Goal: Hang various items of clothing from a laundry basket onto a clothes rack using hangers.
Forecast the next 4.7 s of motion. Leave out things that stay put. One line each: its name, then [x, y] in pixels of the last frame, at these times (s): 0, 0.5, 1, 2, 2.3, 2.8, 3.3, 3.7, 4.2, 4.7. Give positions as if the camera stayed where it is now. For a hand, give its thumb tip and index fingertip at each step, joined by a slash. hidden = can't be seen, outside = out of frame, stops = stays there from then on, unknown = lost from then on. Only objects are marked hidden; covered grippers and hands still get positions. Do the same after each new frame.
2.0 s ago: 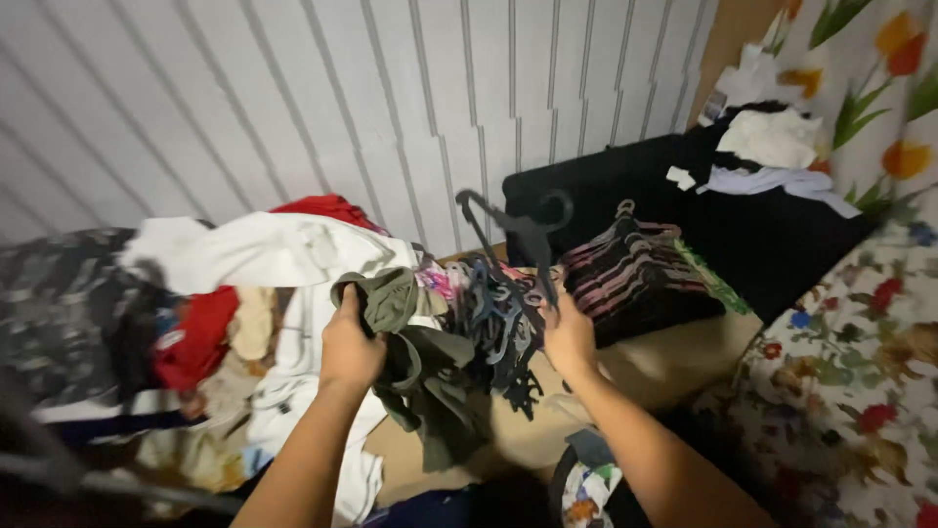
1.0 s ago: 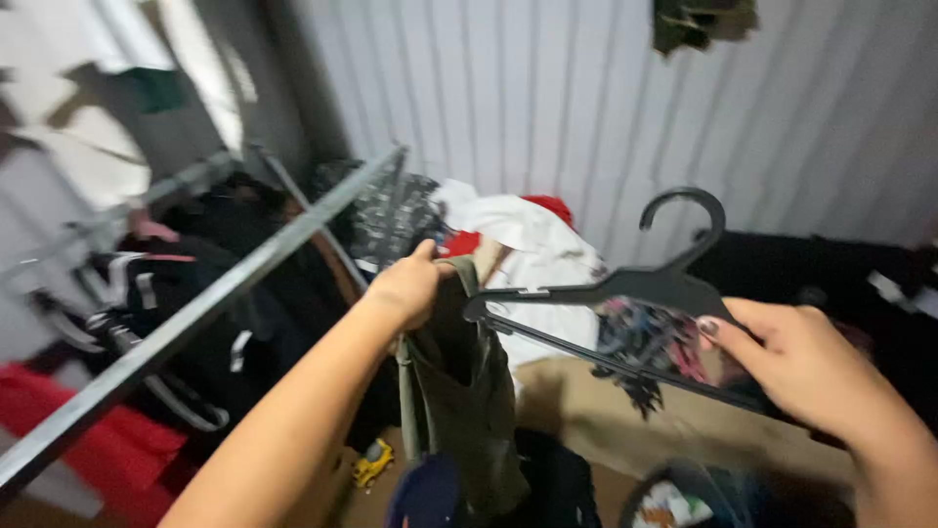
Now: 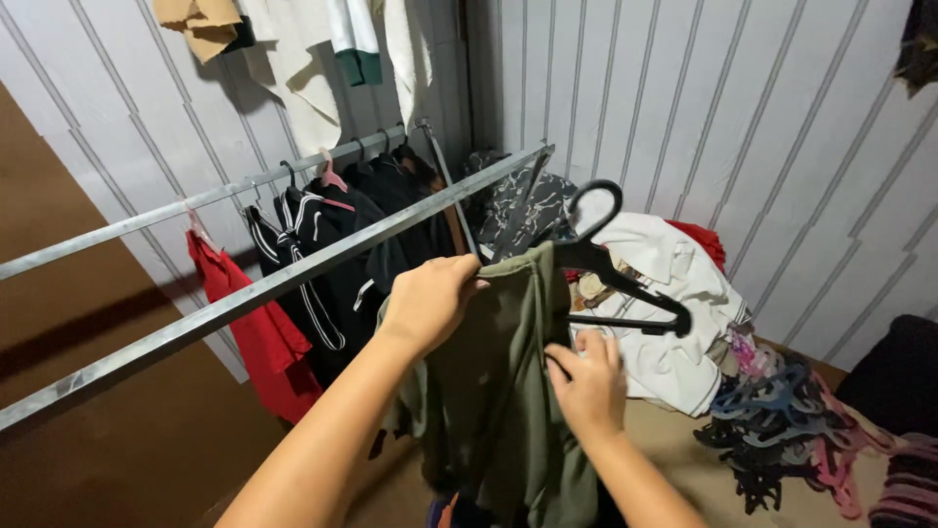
olive green T-shirt: [498, 381] [470, 396] [483, 431] [504, 428] [492, 439] [415, 390] [322, 319] [234, 298] [214, 288] [228, 303]
black plastic hanger: [582, 260] [547, 278] [503, 342] [484, 321] [456, 345] [370, 324] [262, 266] [184, 221] [168, 209] [179, 219]
red shirt with pale pink hanger: [261, 330] [261, 330] [261, 330] [261, 330] [261, 330] [229, 301] [217, 295] [195, 285] [172, 293] [174, 301]
left hand: [485, 284]/[467, 280] [454, 308]/[443, 303] [411, 362]/[404, 359] [412, 351]/[411, 345] [383, 374]/[385, 365] [304, 337]/[290, 323] [257, 289]/[243, 284] [212, 303]/[199, 297] [204, 313]/[185, 303] [194, 312]/[175, 297]
right hand: [553, 362]/[559, 350] [542, 366]/[538, 358] [610, 373]/[595, 357] [547, 333]/[550, 320] [580, 397]/[559, 389] [455, 386]/[443, 371] [360, 327]/[352, 315] [258, 278]/[246, 263] [244, 267]/[238, 245] [241, 283]/[241, 263]

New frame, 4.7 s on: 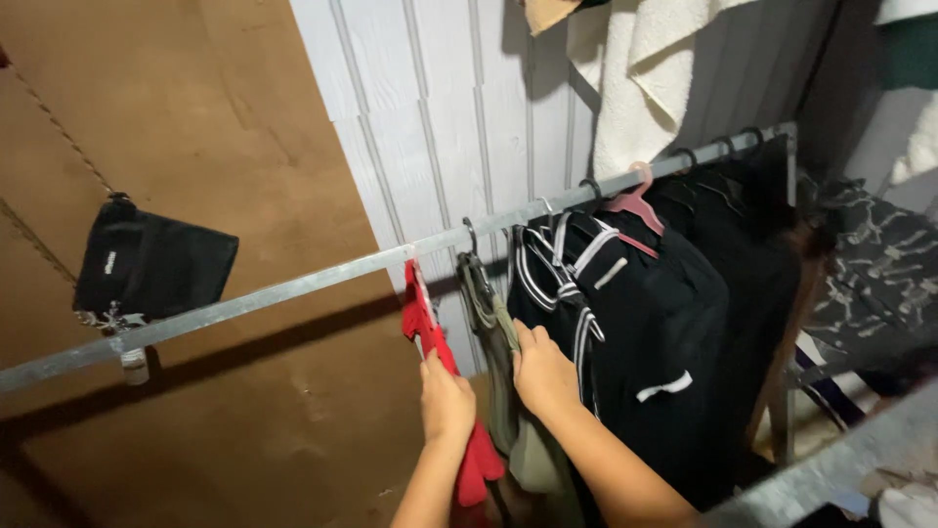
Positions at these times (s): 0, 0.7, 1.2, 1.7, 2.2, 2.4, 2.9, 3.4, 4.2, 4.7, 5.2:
olive green T-shirt: [510, 396] [628, 495] stops
black plastic hanger: [478, 268] [509, 281] stops
red shirt with pale pink hanger: [447, 374] outside stops
left hand: [455, 376]/[435, 348] outside/[724, 515] outside outside outside outside outside outside outside outside outside
right hand: [517, 355]/[519, 323] outside outside outside outside outside outside outside outside outside outside

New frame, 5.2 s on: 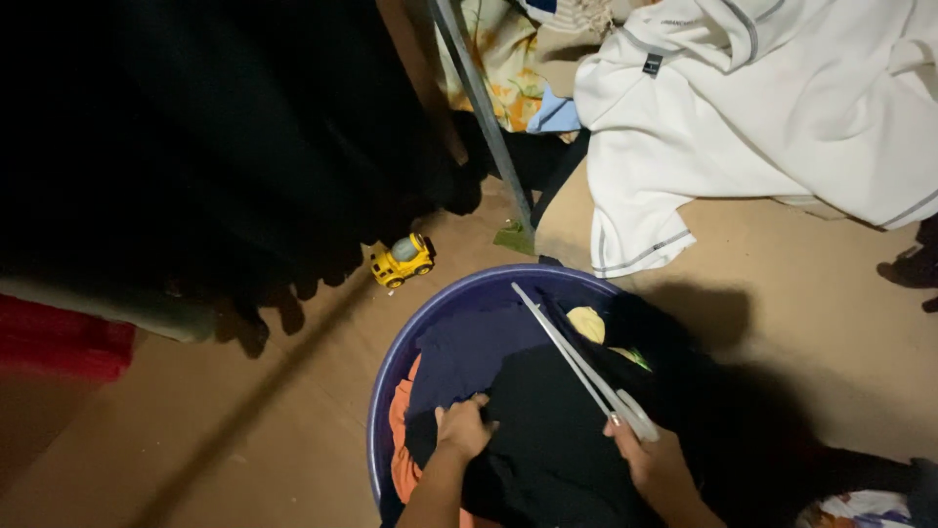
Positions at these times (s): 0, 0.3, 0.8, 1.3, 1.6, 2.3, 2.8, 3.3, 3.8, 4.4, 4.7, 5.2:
black T-shirt: [542, 440] [489, 469] [631, 458] outside outside hidden hidden [840, 300] hidden outside [296, 388] outside
white plastic hanger: [608, 396] [561, 373] [926, 178] hidden hidden hidden hidden hidden hidden hidden hidden hidden
left hand: [496, 421]/[486, 396] [553, 494]/[562, 473] [376, 418]/[390, 338] unknown
right hand: [616, 424]/[611, 433] [558, 437]/[581, 423] outside unknown

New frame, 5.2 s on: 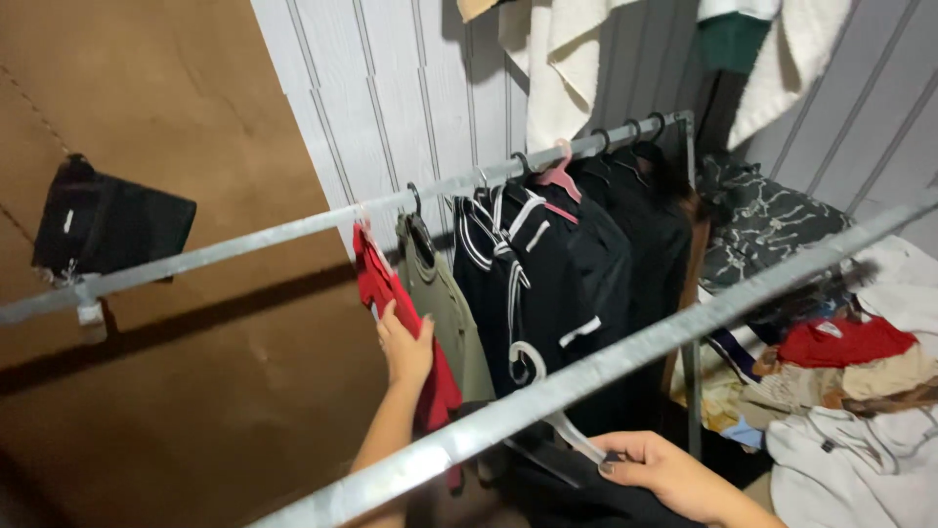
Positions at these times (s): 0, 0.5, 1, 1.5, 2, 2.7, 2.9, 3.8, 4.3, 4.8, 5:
olive green T-shirt: [450, 323] [450, 323] [450, 323] [450, 323] [441, 278] [481, 335] [475, 327] [416, 381] stops
black plastic hanger: [419, 227] [419, 227] [419, 227] [419, 227] [430, 222] [451, 221] [443, 212] hidden hidden hidden hidden
black T-shirt: [564, 491] [484, 409] [464, 402] [451, 361] [430, 360] stops
white plastic hanger: [550, 414] [428, 301] [411, 278] [399, 235] stops
red shirt with pale pink hanger: [406, 330] [385, 313] [383, 340] [393, 333] [380, 353] [381, 361] [386, 346] [328, 415] stops
left hand: [429, 319]/[392, 303] [374, 323]/[369, 323] [379, 325]/[373, 327] [398, 316]/[380, 300] [371, 321]/[364, 319] [375, 319]/[365, 312] [384, 324]/[357, 304] [744, 511]/[749, 458] outside outside outside
right hand: [605, 469]/[576, 451] [482, 342]/[466, 326] [434, 322]/[424, 307] [416, 287]/[417, 254] [430, 273]/[430, 260] [489, 279]/[472, 261] [482, 299]/[472, 270] outside/[907, 518] outside outside outside

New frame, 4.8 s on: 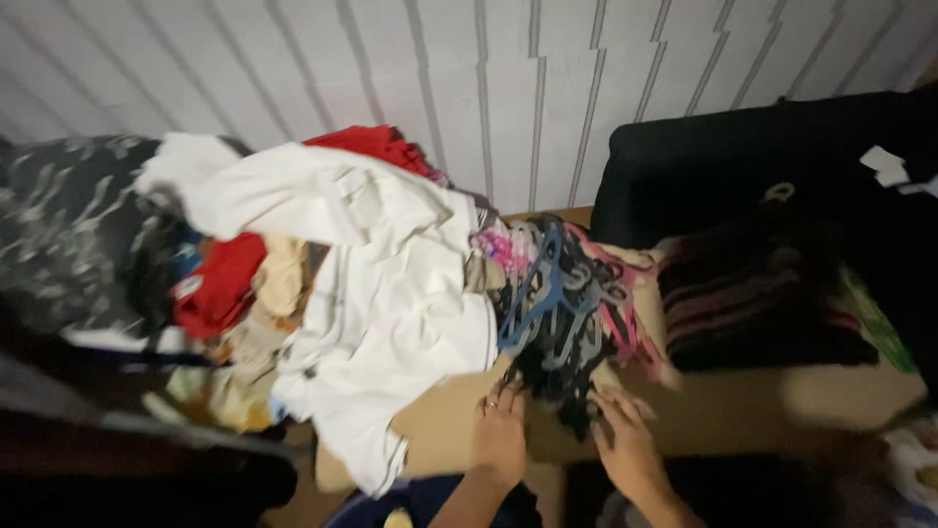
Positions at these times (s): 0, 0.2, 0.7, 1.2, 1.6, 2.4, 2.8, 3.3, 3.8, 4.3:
white plastic hanger: [592, 298] [592, 298] [592, 298] [559, 253] [612, 311] outside outside outside outside hidden
blue plastic hanger: [551, 290] [551, 290] [549, 285] [520, 277] [510, 310] hidden hidden hidden hidden hidden
left hand: [520, 433]/[518, 389] [539, 386]/[533, 366] [521, 346]/[518, 342] [552, 328]/[541, 329] [507, 455]/[513, 439] outside outside outside unknown
right hand: [596, 424]/[594, 388] [588, 390]/[587, 364] [564, 361]/[562, 336] [553, 310]/[546, 307] [589, 383]/[585, 392] outside outside outside outside unknown

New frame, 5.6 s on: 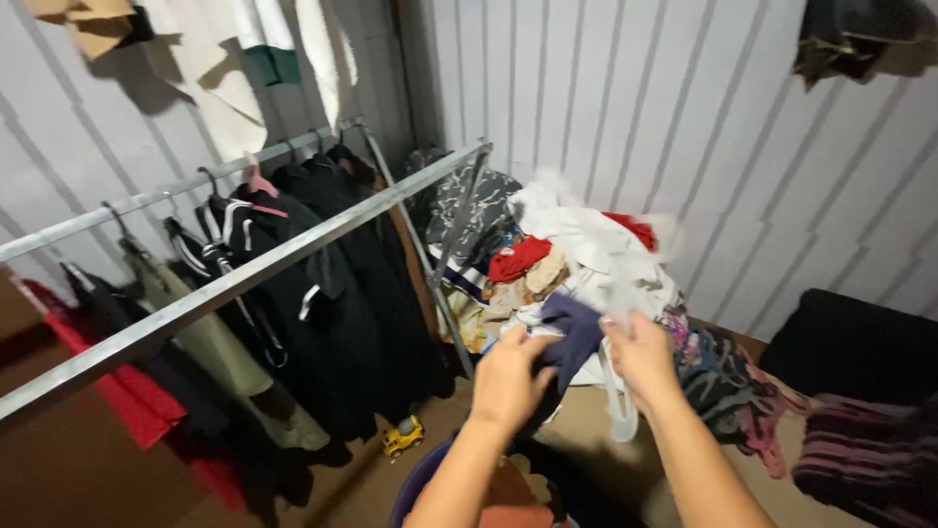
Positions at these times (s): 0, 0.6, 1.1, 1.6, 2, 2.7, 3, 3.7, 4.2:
navy blue shirt: [564, 345] [591, 424] [534, 401] [473, 369] [506, 397] [538, 422] [529, 423] [504, 425] [381, 456]
white plastic hanger: [623, 301] [714, 263] [714, 319] [600, 308] [581, 279] [541, 347] [545, 328] [483, 341] [320, 378]
left hand: [544, 369]/[549, 346] [472, 382]/[454, 387] [521, 291]/[519, 286] [464, 307]/[501, 269] [490, 283]/[482, 252] [457, 348]/[441, 343] [461, 342]/[454, 333] [388, 389]/[383, 376] [250, 415]/[241, 397]
right hand: [603, 324]/[607, 325] [671, 327]/[669, 329] [729, 378]/[711, 364] [642, 356]/[637, 370] [620, 311]/[620, 308] [655, 387]/[626, 364] [600, 350]/[583, 340] [537, 360]/[538, 353] [416, 422]/[393, 416]

